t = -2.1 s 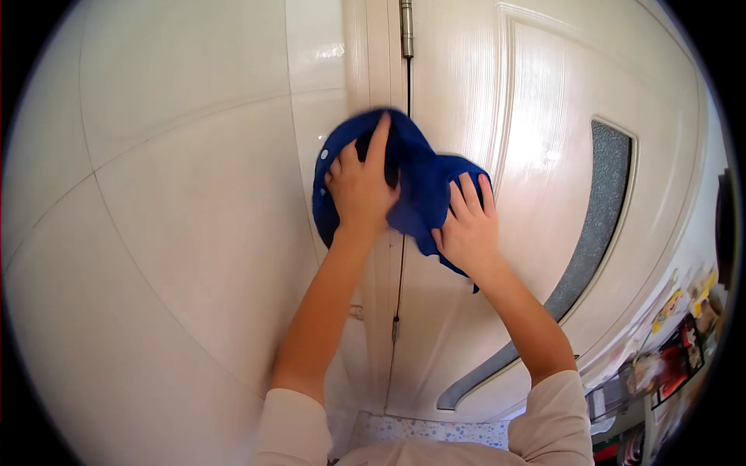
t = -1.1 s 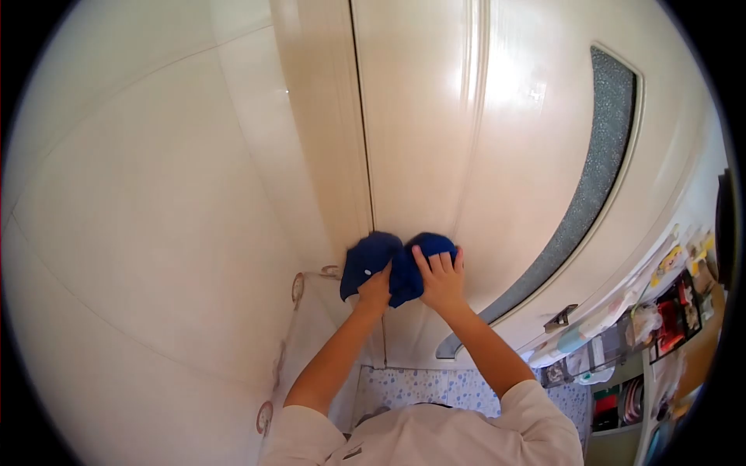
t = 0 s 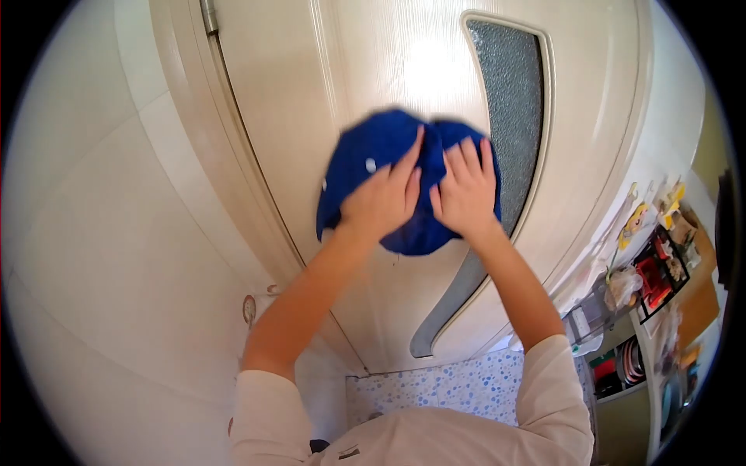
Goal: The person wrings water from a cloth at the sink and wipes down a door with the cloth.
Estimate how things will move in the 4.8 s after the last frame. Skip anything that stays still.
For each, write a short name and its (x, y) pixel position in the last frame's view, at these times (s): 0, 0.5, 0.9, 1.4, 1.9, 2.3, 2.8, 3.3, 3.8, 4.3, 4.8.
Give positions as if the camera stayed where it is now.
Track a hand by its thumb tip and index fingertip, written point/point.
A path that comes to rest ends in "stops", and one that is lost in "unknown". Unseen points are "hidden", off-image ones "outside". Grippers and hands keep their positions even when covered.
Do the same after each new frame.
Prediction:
blue cloth with white snaps: (414, 178) (401, 64) (409, 144) (402, 272) (391, 221) (388, 225) (386, 203) (383, 199) (385, 209) (386, 204) (381, 191)
left hand: (415, 175)/(417, 134) outside (405, 136)/(405, 88) (406, 271)/(406, 249) (391, 234)/(387, 195) (387, 234)/(380, 191) (385, 213)/(375, 166) (378, 210)/(371, 159) (380, 220)/(371, 172) (377, 213)/(373, 165) (376, 201)/(366, 153)
right hand: (433, 184)/(435, 142) outside (424, 148)/(427, 108) (416, 284)/(415, 260) (406, 234)/(402, 203) (403, 236)/(398, 208) (401, 216)/(395, 186) (397, 211)/(392, 186) (392, 221)/(390, 195) (389, 221)/(388, 197) (388, 206)/(386, 178)

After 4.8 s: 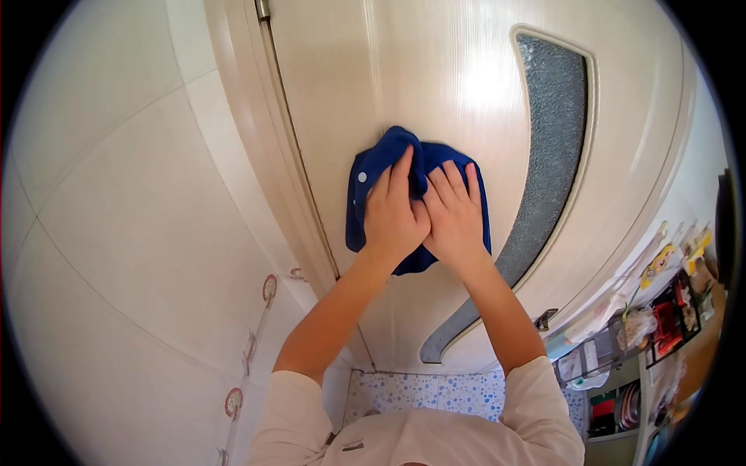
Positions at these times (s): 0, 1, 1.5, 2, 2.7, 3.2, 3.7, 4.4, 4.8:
blue cloth with white snaps: (417, 193) (409, 126) (383, 119) (381, 141) (445, 22) (461, 32) (498, 16) (461, 12) (486, 16)
left hand: (410, 202)/(407, 153) (395, 111)/(388, 55) (364, 116)/(357, 70) (369, 138)/(358, 97) outside (446, 8)/outside outside outside outside
right hand: (422, 208)/(424, 181) (426, 123)/(422, 88) (395, 113)/(383, 70) (388, 135)/(381, 92) outside (473, 14)/outside outside outside outside

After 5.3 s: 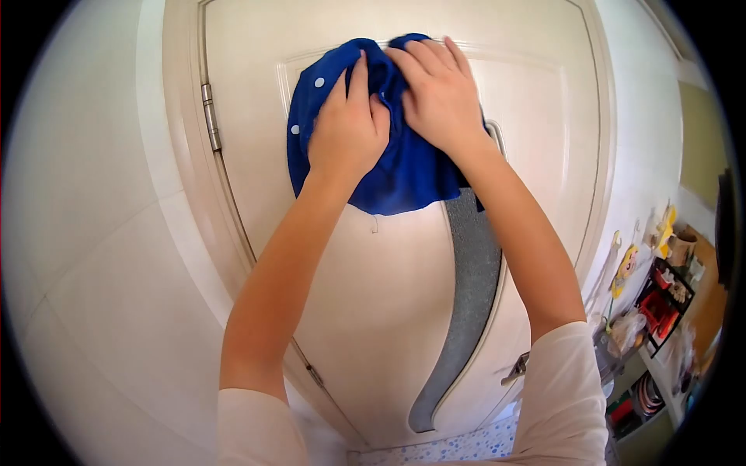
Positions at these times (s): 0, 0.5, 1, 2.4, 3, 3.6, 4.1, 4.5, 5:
blue cloth with white snaps: (393, 126) (394, 129) (349, 123) (542, 236) (507, 324) stops
left hand: (374, 96)/(362, 62) (354, 101)/(338, 57) (313, 108)/(293, 69) (554, 234)/(565, 204) (512, 330)/(507, 306) (507, 337)/(505, 312) (509, 331)/(502, 308) (508, 331)/(500, 306) (503, 337)/(497, 312)
right hand: (408, 80)/(396, 53) (463, 88)/(465, 44) (334, 89)/(315, 43) (555, 232)/(571, 207) (509, 323)/(523, 301) (492, 323)/(504, 304) (494, 325)/(503, 304) (496, 325)/(503, 302) (495, 332)/(499, 312)

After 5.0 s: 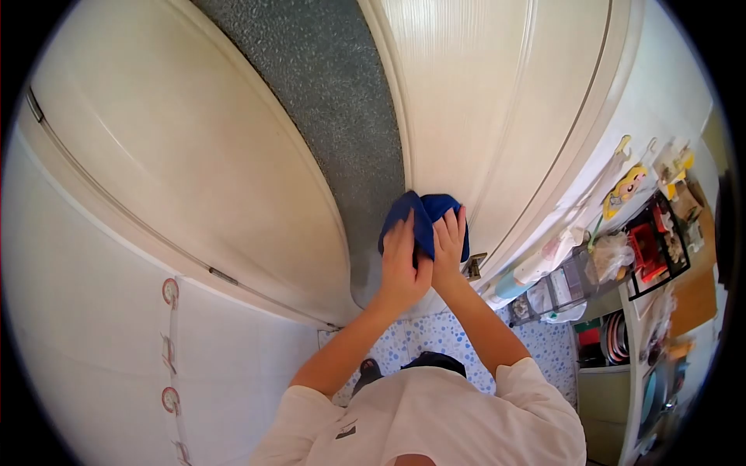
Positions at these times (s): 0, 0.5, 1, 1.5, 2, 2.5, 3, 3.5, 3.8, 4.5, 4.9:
blue cloth with white snaps: (423, 224) (406, 215) (407, 222) (405, 214) (405, 219) (406, 207) (440, 210) (458, 215) (457, 205) (454, 235) (509, 128)
left hand: (421, 249)/(411, 211) (413, 248)/(408, 216) (409, 248)/(412, 217) (408, 247)/(410, 215) (407, 247)/(408, 212) (411, 246)/(410, 208) (448, 245)/(453, 199) (469, 237)/(474, 195) (468, 235)/(471, 192) (460, 249)/(464, 213) (515, 150)/(532, 85)
right hand: (415, 237)/(421, 208) (409, 233)/(412, 201) (408, 237)/(416, 203) (404, 237)/(414, 200) (405, 239)/(415, 201) (405, 236)/(416, 196) (447, 227)/(458, 198) (465, 232)/(474, 206) (464, 232)/(471, 206) (456, 250)/(463, 228) (506, 136)/(519, 101)

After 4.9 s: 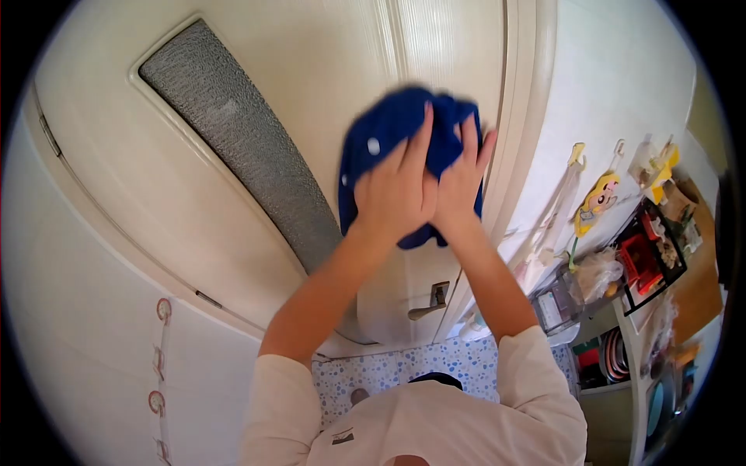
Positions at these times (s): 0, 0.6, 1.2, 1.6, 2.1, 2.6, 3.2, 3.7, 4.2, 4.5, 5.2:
blue cloth with white snaps: (410, 161) (427, 179) (430, 165) (430, 161) (435, 158) (461, 48) (448, 217) (412, 260) (279, 124) (221, 120) (329, 259)
left hand: (418, 181)/(422, 117) (439, 196)/(447, 140) (435, 181)/(439, 121) (435, 180)/(430, 120) (439, 176)/(433, 119) (471, 20)/outside (458, 231)/(466, 203) (416, 275)/(415, 257) (275, 125)/(251, 74) (171, 72)/(144, 42) (335, 280)/(326, 257)
right hand: (413, 168)/(423, 133) (435, 183)/(444, 151) (436, 169)/(442, 139) (436, 168)/(446, 133) (441, 164)/(449, 133) (474, 28)/outside (452, 215)/(469, 185) (418, 266)/(426, 241) (292, 116)/(275, 68) (199, 42)/outside (341, 256)/(318, 233)

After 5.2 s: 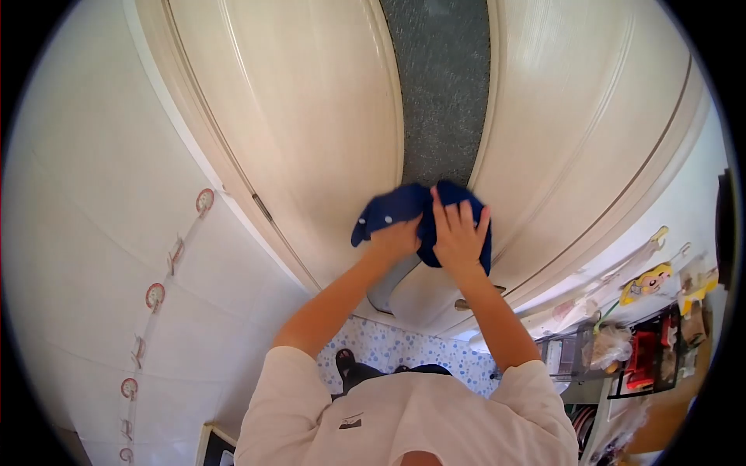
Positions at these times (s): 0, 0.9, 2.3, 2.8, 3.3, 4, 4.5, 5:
blue cloth with white snaps: (424, 219) (305, 95) (260, 101) (271, 134) (315, 215) (209, 93) (269, 200) (311, 174)
left hand: (415, 242)/(414, 215) (298, 98)/(283, 48) (267, 110)/(256, 71) (283, 148)/(274, 116) (312, 231)/(315, 202) (213, 89)/(193, 60) (274, 206)/(265, 178) (309, 181)/(314, 145)
right hand: (443, 222)/(435, 190) (320, 84)/(289, 30) (269, 107)/(244, 63) (271, 144)/(254, 104) (319, 227)/(310, 197) (216, 88)/(189, 53) (274, 210)/(266, 186) (326, 191)/(328, 151)

